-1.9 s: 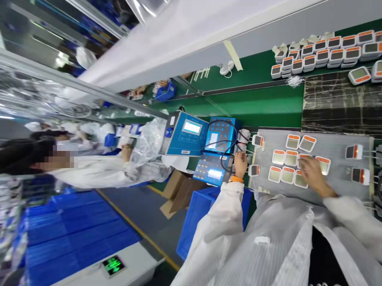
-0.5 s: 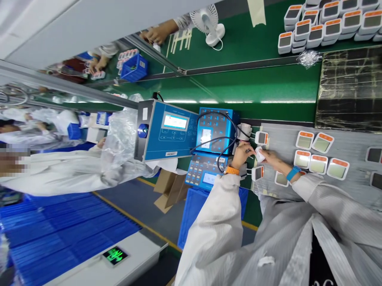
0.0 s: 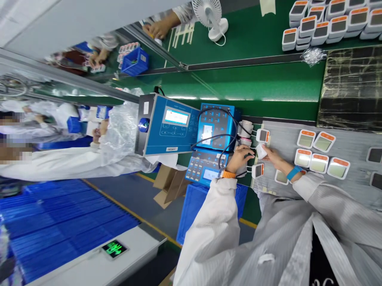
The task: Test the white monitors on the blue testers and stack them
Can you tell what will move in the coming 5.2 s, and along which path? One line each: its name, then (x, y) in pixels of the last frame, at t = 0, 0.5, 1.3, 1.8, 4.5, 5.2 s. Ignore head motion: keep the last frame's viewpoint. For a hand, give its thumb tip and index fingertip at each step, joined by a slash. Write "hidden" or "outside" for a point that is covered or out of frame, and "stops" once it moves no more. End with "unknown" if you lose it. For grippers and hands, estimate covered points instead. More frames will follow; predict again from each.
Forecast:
white monitor with orange stripe: (306, 139) (306, 139) (306, 139) (306, 139) (306, 139) (275, 135)
left hand: (255, 156)/(255, 155) (256, 152)/(256, 154) (256, 158)/(256, 144) unknown
right hand: (261, 145)/(258, 150) (259, 145)/(257, 150) (260, 151)/(261, 148) (264, 144)/(262, 130) outside (272, 132)/(274, 129)

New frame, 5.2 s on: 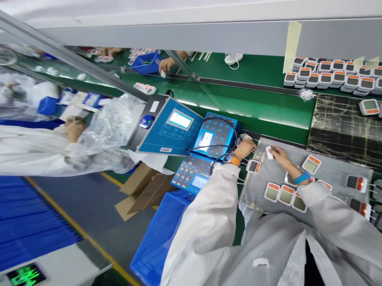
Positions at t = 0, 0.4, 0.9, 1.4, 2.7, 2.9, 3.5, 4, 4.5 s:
white monitor with orange stripe: (270, 153) (262, 150) stops
white monitor with orange stripe: (311, 164) (311, 164) (311, 164) (311, 164) (312, 164) (309, 164) (252, 184) stops
left hand: (255, 149)/(256, 151) (256, 148)/(257, 149) (256, 148)/(255, 149) (255, 153)/(256, 153) (254, 156)/(257, 144) (243, 166)/(246, 167) (246, 179)/(247, 181) stops
right hand: (268, 150)/(269, 148) (263, 146)/(259, 149) (260, 145)/(258, 151) (261, 145)/(258, 151) (304, 165)/(310, 159) (299, 164)/(307, 158) (253, 176)/(249, 180) (252, 177)/(248, 180) (250, 177)/(248, 182)

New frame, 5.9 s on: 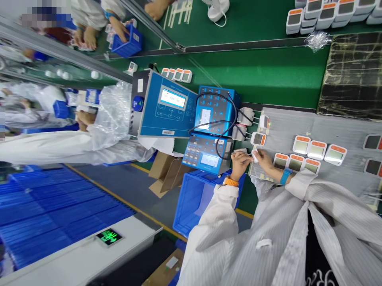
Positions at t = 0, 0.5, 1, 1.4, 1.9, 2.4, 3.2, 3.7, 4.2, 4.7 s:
white monitor with orange stripe: (373, 142) (373, 142) (373, 142) (373, 142) (380, 142) (360, 136) outside outside stops
white monitor with orange stripe: (374, 167) (374, 167) (374, 167) (374, 167) (374, 167) (374, 167) (374, 167) (374, 167) outside outside
left hand: (251, 158)/(252, 159) (253, 163)/(252, 150) (270, 155)/(263, 144) (344, 151)/(348, 141) (369, 149)/outside (366, 148)/(359, 129) (373, 151)/outside (345, 156)/(352, 149) (373, 176)/outside (374, 172)/outside
right hand: (253, 151)/(254, 152) (271, 172)/(268, 166) outside/(381, 152) outside outside/(378, 145) outside outside outside outside/(381, 167) outside

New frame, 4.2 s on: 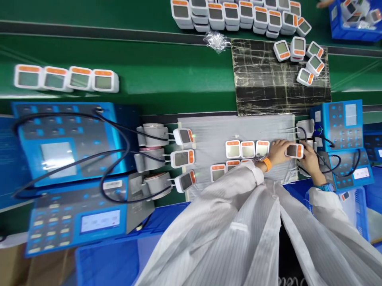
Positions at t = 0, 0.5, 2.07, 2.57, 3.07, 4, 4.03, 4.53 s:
white monitor with orange stripe: (294, 151) (296, 149) (256, 67) (314, 76) (310, 58) stops
white monitor with orange stripe: (80, 79) (80, 79) (80, 79) (80, 79) (80, 79) (145, 71) (147, 72) (245, 126)
white monitor with orange stripe: (104, 81) (104, 81) (104, 81) (104, 81) (104, 81) (167, 73) (168, 74) (213, 100)
left hand: (291, 157)/(294, 144) (290, 155)/(297, 143) (208, 144)/(211, 143) (208, 144)/(210, 143) (211, 144)/(213, 143) (216, 145)/(217, 143) (216, 145)/(217, 143) (214, 125)/(215, 125)
right hand: (298, 155)/(295, 149) (301, 151)/(298, 150) (261, 67)/(264, 71) (318, 74)/(320, 76) (281, 72)/(277, 69) (172, 90)/(172, 71) (172, 90)/(171, 72) (248, 137)/(243, 125)

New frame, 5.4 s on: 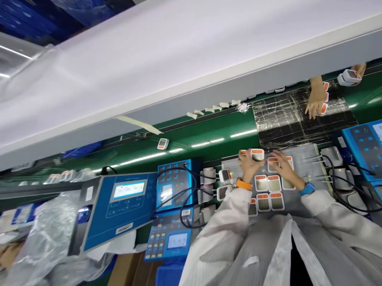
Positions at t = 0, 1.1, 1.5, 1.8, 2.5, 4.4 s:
white monitor with orange stripe: (244, 156) (251, 171) stops
white monitor with orange stripe: (257, 155) (311, 174) (301, 162) (303, 162) (300, 163) (223, 132)
left hand: (264, 160)/(250, 150) (299, 179)/(304, 162) (300, 171)/(300, 155) (305, 172)/(301, 157) (307, 172)/(301, 157) (223, 123)/(230, 128)
right hand: (269, 163)/(268, 157) (308, 170)/(311, 171) (312, 163)/(310, 161) (308, 158)/(306, 160) (307, 159)/(304, 162) (316, 176)/(310, 173)

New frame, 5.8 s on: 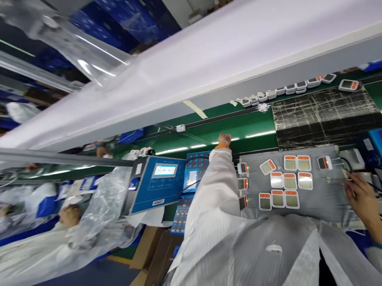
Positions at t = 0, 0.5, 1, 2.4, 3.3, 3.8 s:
white monitor with orange stripe: (267, 167) (271, 165) (313, 185) (328, 184) (329, 184) (335, 182)
right hand: (346, 188)/(340, 184) (315, 180)/(308, 177) unknown

